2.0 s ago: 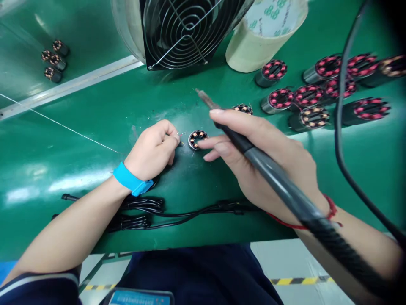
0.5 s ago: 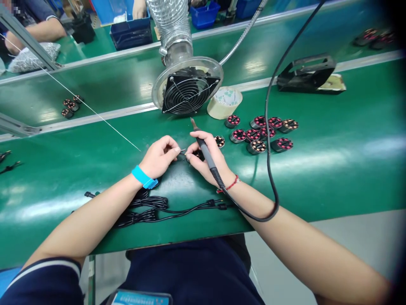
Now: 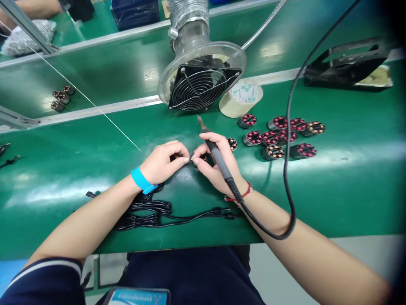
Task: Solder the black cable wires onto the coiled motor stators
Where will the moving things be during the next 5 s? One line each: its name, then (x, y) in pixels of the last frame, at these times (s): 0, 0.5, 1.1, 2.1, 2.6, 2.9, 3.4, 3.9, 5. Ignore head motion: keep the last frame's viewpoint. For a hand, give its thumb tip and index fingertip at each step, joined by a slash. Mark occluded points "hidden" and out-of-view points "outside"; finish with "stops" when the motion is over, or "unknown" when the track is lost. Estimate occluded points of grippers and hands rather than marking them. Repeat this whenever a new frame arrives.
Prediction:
soldering iron: (218, 157) (209, 164) (241, 169) (253, 177) (252, 178) (256, 178) (253, 177) (235, 170) (213, 168)
thin silver solder wire: (117, 129) (125, 130) (129, 134) (130, 137) (130, 138) (132, 139) (132, 139) (132, 139) (123, 139)
right hand: (195, 159)/(201, 138) (194, 164)/(189, 147) (212, 159)/(207, 145) (221, 167)/(221, 167) (219, 168)/(219, 168) (224, 167)/(223, 167) (222, 166)/(221, 168) (208, 159)/(207, 138) (196, 165)/(190, 150)

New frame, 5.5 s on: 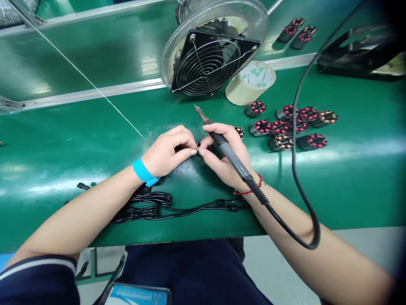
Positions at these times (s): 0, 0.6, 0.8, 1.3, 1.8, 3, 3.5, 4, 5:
soldering iron: (230, 154) (223, 160) (222, 156) (253, 157) (271, 163) (270, 165) (254, 155) (224, 155) (217, 155)
thin silver solder wire: (121, 113) (125, 119) (127, 122) (131, 124) (137, 126) (140, 130) (137, 127) (130, 124) (126, 124)
left hand: (196, 151)/(194, 155) (187, 151)/(190, 156) stops
right hand: (200, 151)/(202, 131) (202, 155)/(194, 142) (199, 149)/(193, 136) (219, 146)/(215, 131) (230, 153)/(227, 153) (230, 154)/(226, 154) (218, 145)/(217, 130) (203, 151)/(201, 133) (203, 151)/(198, 134)

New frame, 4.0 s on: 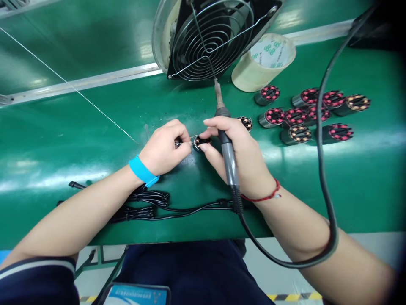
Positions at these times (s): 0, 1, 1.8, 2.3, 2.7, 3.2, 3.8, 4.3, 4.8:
soldering iron: (227, 151) (219, 151) (212, 154) (215, 151) (209, 154) (222, 151) (255, 145) (264, 133) (346, 129)
thin silver solder wire: (108, 118) (102, 114) (98, 127) (97, 128) (85, 127) (40, 98) (42, 93) stops
copper-coiled motor stator: (201, 143) (200, 149) (202, 149) (199, 153) (198, 150) (181, 135) (157, 97) stops
bundled black cable: hidden hidden (151, 175) (151, 175) (151, 176) (143, 168) (108, 174) stops
bunch of coiled motor stators: hidden hidden hidden (126, 34) (126, 34) (126, 34) (97, 41) (95, 53) (103, 62)
left hand: (184, 144)/(186, 149) (186, 144)/(192, 142) (188, 141)/(183, 145) (188, 141)/(185, 146) (185, 135)/(183, 148) (168, 122)/(170, 131) (117, 63)/(93, 36) (106, 52)/(99, 52) (116, 42)/(135, 59)
right hand: (203, 146)/(200, 125) (203, 146)/(197, 126) (199, 153)/(190, 130) (201, 144)/(192, 125) (196, 153)/(187, 130) (204, 144)/(199, 122) (231, 134)/(228, 110) (237, 127)/(236, 102) (284, 110)/(324, 60)

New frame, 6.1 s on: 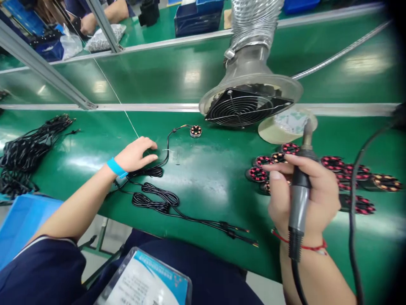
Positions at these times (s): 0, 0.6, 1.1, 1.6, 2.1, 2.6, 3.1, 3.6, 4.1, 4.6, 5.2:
soldering iron: (300, 195) (290, 189) (267, 181) (241, 185) (225, 190) (227, 188) (245, 188) (248, 189) (248, 188) (243, 189) (240, 190)
thin silver solder wire: (129, 120) (112, 133) (126, 121) (153, 126) (157, 128) (159, 127) (157, 131) (164, 131) (156, 129) (160, 138) (159, 139)
bundled black cable: (148, 172) (148, 172) (137, 131) stops
pink-coiled motor stator: hidden hidden (254, 170) (216, 174) (212, 180) (212, 180) (221, 175) (220, 180) (224, 174) stops
left hand: (159, 156)/(158, 152) (143, 175)/(144, 171) (163, 146)/(162, 159) (212, 158)/(208, 165) (213, 175)/(207, 171) (206, 170)/(205, 173) (212, 166)/(208, 161) (218, 176)/(212, 173) (210, 163)/(206, 164) (216, 174)/(211, 174) (217, 171)/(209, 172)
right hand: (270, 172)/(283, 154) (270, 168)/(274, 152) (253, 170)/(250, 159) (219, 179)/(228, 159) (207, 183)/(209, 170) (212, 187)/(212, 168) (217, 183)/(230, 162) (218, 190)/(232, 165) (218, 182)/(232, 161) (215, 180)/(229, 162) (215, 179)/(228, 162)

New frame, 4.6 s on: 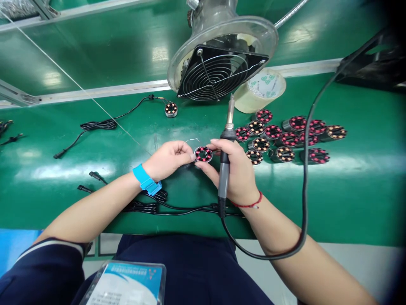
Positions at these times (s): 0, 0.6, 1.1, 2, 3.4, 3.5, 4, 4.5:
soldering iron: (225, 168) (222, 169) (215, 170) (212, 173) (246, 165) (245, 168) (248, 168) (248, 176)
thin silver solder wire: (124, 130) (124, 130) (167, 111) (127, 120) (95, 136) (103, 145) (126, 128) (126, 128)
pink-coiled motor stator: (203, 155) (202, 156) (199, 160) (197, 162) (205, 157) stops
bundled black cable: (140, 208) (140, 208) (140, 208) (140, 208) (153, 174) (166, 197) (159, 202) (159, 202)
bundled black cable: (156, 195) (156, 195) (156, 195) (156, 195) (156, 195) (156, 195) (118, 175) (107, 173)
left hand: (196, 157)/(191, 159) (197, 154)/(188, 157) (190, 153)/(186, 157) (190, 153)/(185, 159) (156, 180)/(152, 182) (162, 199)/(161, 200) (185, 189)/(188, 182) (189, 170)/(194, 172)
right hand: (196, 164)/(207, 141) (196, 163)/(205, 143) (198, 165)/(196, 147) (195, 167)/(192, 149) (221, 159)/(222, 138) (222, 158)/(223, 137) (224, 156)/(222, 136) (211, 162)/(223, 138)

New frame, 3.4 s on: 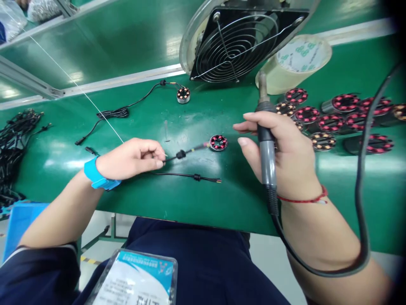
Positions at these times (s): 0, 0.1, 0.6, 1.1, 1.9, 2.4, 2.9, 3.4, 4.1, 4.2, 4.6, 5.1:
soldering iron: (266, 148) (265, 152) (269, 152) (268, 159) (249, 164) (263, 163) (275, 187) (271, 186) (270, 165) (269, 160) (229, 148) (224, 148)
thin silver solder wire: (107, 119) (114, 127) (135, 111) (135, 111) (135, 111) (128, 115) (137, 115) (142, 117) (140, 116) (139, 115) stops
bundled black cable: (162, 160) (175, 183) (168, 188) stops
bundled black cable: (95, 152) (95, 152) (129, 161) (116, 154) (123, 156) (120, 157) (126, 154) (129, 153) (126, 154) stops
left hand: (164, 165)/(161, 167) (171, 184)/(169, 185) (195, 178)/(198, 171) (199, 155)/(205, 158) (212, 153)/(203, 169) (200, 145)/(199, 147) (200, 139)/(200, 143) (201, 139)/(200, 144) (200, 138)/(201, 142) (200, 138)/(201, 142) (199, 137)/(199, 140) (195, 136)/(196, 136)
right hand: (237, 143)/(238, 118) (237, 143)/(239, 117) (240, 140)/(239, 116) (224, 144)/(239, 116) (215, 153)/(226, 130) (230, 143)/(235, 122) (233, 166)/(239, 153) (231, 167)/(236, 154) (229, 151)/(233, 123) (228, 139)/(225, 116) (211, 139)/(205, 118) (208, 141)/(203, 120)

